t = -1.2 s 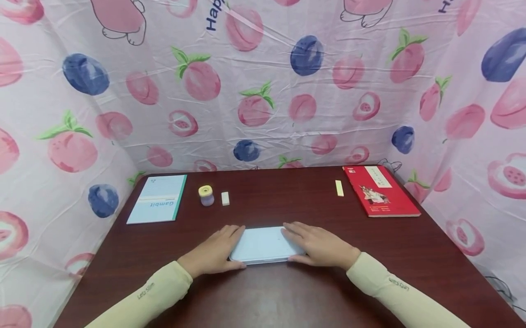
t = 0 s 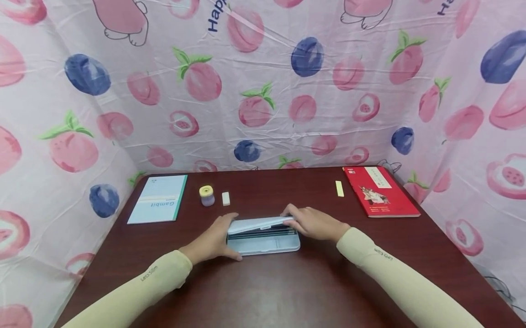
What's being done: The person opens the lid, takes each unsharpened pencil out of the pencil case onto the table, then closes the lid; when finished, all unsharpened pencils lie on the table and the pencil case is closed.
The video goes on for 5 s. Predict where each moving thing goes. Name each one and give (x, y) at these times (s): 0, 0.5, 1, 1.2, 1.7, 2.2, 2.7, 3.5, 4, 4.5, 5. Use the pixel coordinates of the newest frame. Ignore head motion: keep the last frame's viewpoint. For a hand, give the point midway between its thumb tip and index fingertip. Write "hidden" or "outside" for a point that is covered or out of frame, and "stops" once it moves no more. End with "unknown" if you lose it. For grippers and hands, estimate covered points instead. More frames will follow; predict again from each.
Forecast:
light blue pencil case: (264, 235) (263, 224) stops
red pencil: hidden (262, 230) (262, 230) (262, 230) (262, 230) (262, 230) (262, 230) (262, 229) (274, 223) (309, 221) (332, 222)
right hand: (288, 223) (288, 197) (284, 198) (284, 204) (292, 205) (297, 231) (294, 231) (293, 230) (309, 226) (342, 224) (364, 223)

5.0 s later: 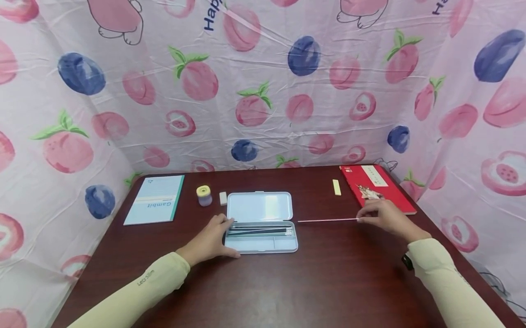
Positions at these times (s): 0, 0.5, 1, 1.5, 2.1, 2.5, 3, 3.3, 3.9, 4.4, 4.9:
right hand: (361, 222) (360, 225) (358, 224) (343, 221) (300, 223) (291, 227) stops

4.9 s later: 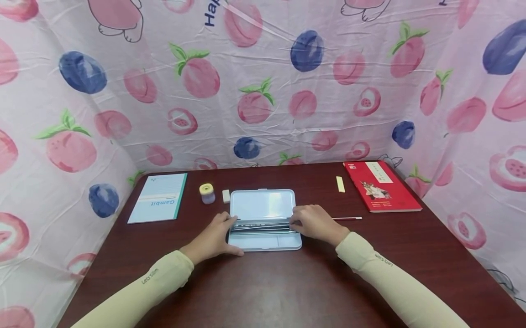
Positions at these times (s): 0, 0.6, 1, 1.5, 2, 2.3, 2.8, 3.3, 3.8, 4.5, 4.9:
dark navy pencil: (262, 224) (270, 223) (291, 224) (313, 224) (328, 224) (333, 228) stops
right hand: (294, 228) (307, 224) (327, 225) (348, 227) (363, 229) (366, 229) (365, 232) (364, 232) (354, 225) (304, 222) (292, 227)

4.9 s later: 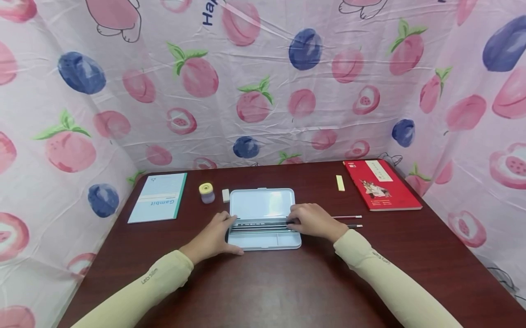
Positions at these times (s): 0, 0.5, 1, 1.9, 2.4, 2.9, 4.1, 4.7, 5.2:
blue pencil: hidden hidden hidden (262, 226) (265, 225) (289, 224) (334, 234) stops
right hand: (292, 226) (292, 226) (292, 227) (292, 227) (297, 226) (324, 226) (365, 236) (365, 237) (341, 225)

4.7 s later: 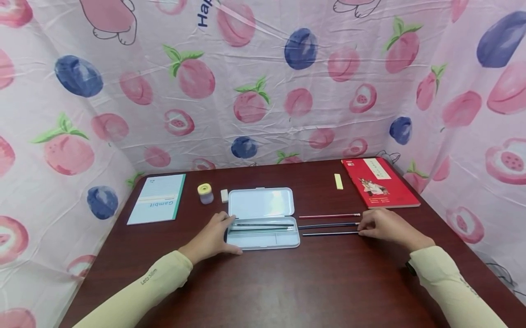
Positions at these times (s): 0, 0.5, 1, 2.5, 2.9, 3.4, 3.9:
black pencil: (261, 225) (261, 225) (261, 225) (261, 225) (261, 226) (261, 225) (273, 226)
right hand: (363, 235) (339, 223) (301, 222) (293, 226) (292, 226) (295, 224) (306, 226)

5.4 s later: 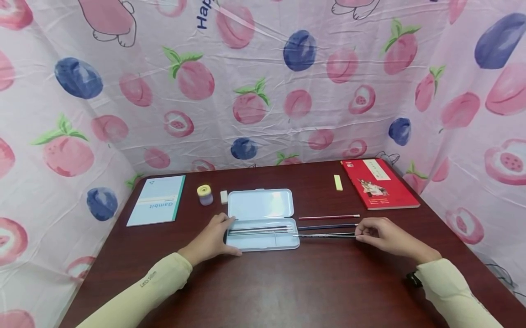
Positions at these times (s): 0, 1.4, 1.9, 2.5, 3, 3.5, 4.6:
black pencil: (327, 236) (339, 244) stops
right hand: (362, 239) (373, 246) (360, 235) (307, 221) (291, 226) stops

